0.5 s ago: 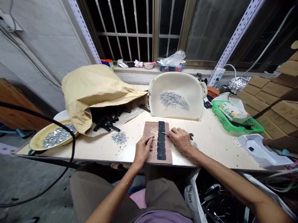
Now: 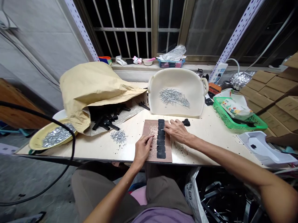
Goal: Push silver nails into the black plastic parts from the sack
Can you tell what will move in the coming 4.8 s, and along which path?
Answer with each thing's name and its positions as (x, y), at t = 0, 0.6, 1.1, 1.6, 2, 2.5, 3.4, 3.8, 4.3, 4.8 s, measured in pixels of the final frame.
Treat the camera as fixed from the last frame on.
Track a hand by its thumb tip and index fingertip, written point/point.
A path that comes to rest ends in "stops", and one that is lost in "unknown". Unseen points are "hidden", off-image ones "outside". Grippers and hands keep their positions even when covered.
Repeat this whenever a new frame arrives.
black plastic part with nail: (182, 124) (170, 133) (174, 134) (179, 131) (180, 126) (179, 129) (170, 149) (162, 148) stops
left hand: (152, 138)/(155, 136) (154, 135)/(158, 138) (158, 138)/(159, 144) (153, 136)/(154, 136) (152, 136)/(154, 136) (151, 136)/(152, 136) (147, 154)/(150, 153) (149, 146)/(148, 147) (149, 144)/(148, 144) (150, 145)/(150, 146)
right hand: (168, 128)/(167, 130) (163, 135)/(163, 136) (165, 138)/(164, 139) (170, 129)/(170, 131) (169, 129)/(169, 131) (168, 128)/(168, 130) (168, 150)/(163, 147) (160, 151)/(153, 147) (160, 150)/(154, 145) (162, 151)/(155, 146)

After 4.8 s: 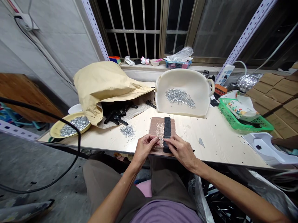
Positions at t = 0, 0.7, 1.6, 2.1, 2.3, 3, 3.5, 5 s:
black plastic part with nail: (171, 142) (180, 148) (181, 145) (180, 145) (181, 145) (183, 140) (186, 127) (183, 125)
left hand: (159, 138)/(158, 139) (161, 139)/(160, 138) (161, 136)/(161, 135) (161, 136)/(161, 135) (161, 136)/(161, 135) (165, 134)/(164, 134) (162, 132)/(159, 128) (161, 132)/(159, 129)
right hand: (169, 144)/(163, 140) (170, 144)/(167, 143) (167, 141)/(166, 140) (167, 140)/(166, 140) (167, 140)/(166, 139) (171, 137)/(169, 137) (175, 124)/(173, 125) (172, 125)/(170, 126)

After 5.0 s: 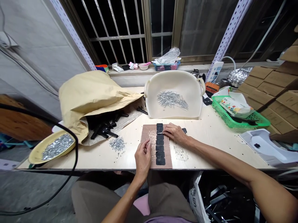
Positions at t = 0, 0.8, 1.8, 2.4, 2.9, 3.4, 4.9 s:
bunch of black plastic parts: hidden hidden (109, 129) (122, 124) (118, 124) (123, 122) (129, 118)
left hand: (151, 145)/(150, 140) (149, 148)/(152, 143) (98, 139)/(106, 140) (116, 124)/(111, 127) (110, 126)/(113, 125) (118, 126)/(122, 123) (137, 118)/(138, 116)

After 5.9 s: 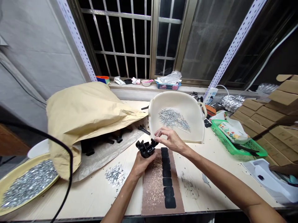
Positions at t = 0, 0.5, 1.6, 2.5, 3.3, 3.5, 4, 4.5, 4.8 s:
bunch of black plastic parts: (147, 149) (144, 154) (150, 148) (143, 140) (132, 143) (130, 139) (144, 137) (147, 138) (140, 135)
silver nail: hidden hidden hidden hidden hidden hidden (158, 124) (148, 131) hidden
left hand: (157, 153)/(155, 149) (155, 153)/(152, 147) (158, 152)/(156, 145) (153, 146)/(151, 146) (146, 144)/(143, 140) (144, 141)/(143, 139) (151, 144)/(148, 144) (153, 145)/(151, 142) (148, 142)/(144, 144)
right hand: (155, 139)/(157, 141) (184, 130)/(183, 131) (162, 134)/(160, 131) (174, 120)/(171, 121) unknown

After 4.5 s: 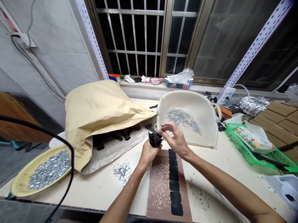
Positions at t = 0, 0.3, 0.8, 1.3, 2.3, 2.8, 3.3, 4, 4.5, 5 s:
bunch of black plastic parts: (155, 138) (148, 135) (149, 137) (153, 137) (152, 134) (158, 132) (151, 132) (150, 131) (173, 163) (155, 176)
left hand: (161, 146)/(159, 143) (156, 142)/(152, 144) (157, 143)/(154, 146) (154, 145)/(154, 141) (161, 138)/(160, 138) (160, 137)/(157, 131) (155, 135)/(152, 129) (154, 133)/(156, 130) (177, 168)/(173, 165) (179, 169)/(172, 160)
right hand: (161, 132)/(162, 125) (178, 119)/(176, 120) (175, 126)/(174, 129) (175, 116)/(177, 112) (166, 129)/(163, 124) (158, 132)/(156, 127) (154, 134)/(152, 130) (151, 134)/(153, 127) (172, 160)/(165, 150) (224, 196)/(206, 164)

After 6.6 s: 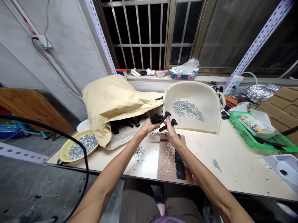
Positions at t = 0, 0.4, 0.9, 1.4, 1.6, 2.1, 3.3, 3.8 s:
bunch of black plastic parts: (157, 119) (158, 124) (156, 132) stops
black plastic part with nail: (168, 125) (195, 136) (175, 162) (176, 173) (177, 171) (177, 166) (192, 170) (204, 148)
left hand: (160, 125)/(159, 124) (160, 131)/(160, 121) (165, 165)/(168, 160) (145, 165)/(147, 162) (144, 162)/(146, 161) (157, 161)/(159, 160) (170, 159)/(169, 161) (174, 153)/(172, 145)
right hand: (170, 117)/(165, 118) (191, 127)/(186, 132) (176, 161)/(177, 146) (173, 176)/(167, 171) (174, 175)/(167, 169) (173, 167)/(169, 164) (182, 164)/(180, 164) (192, 144)/(191, 144)

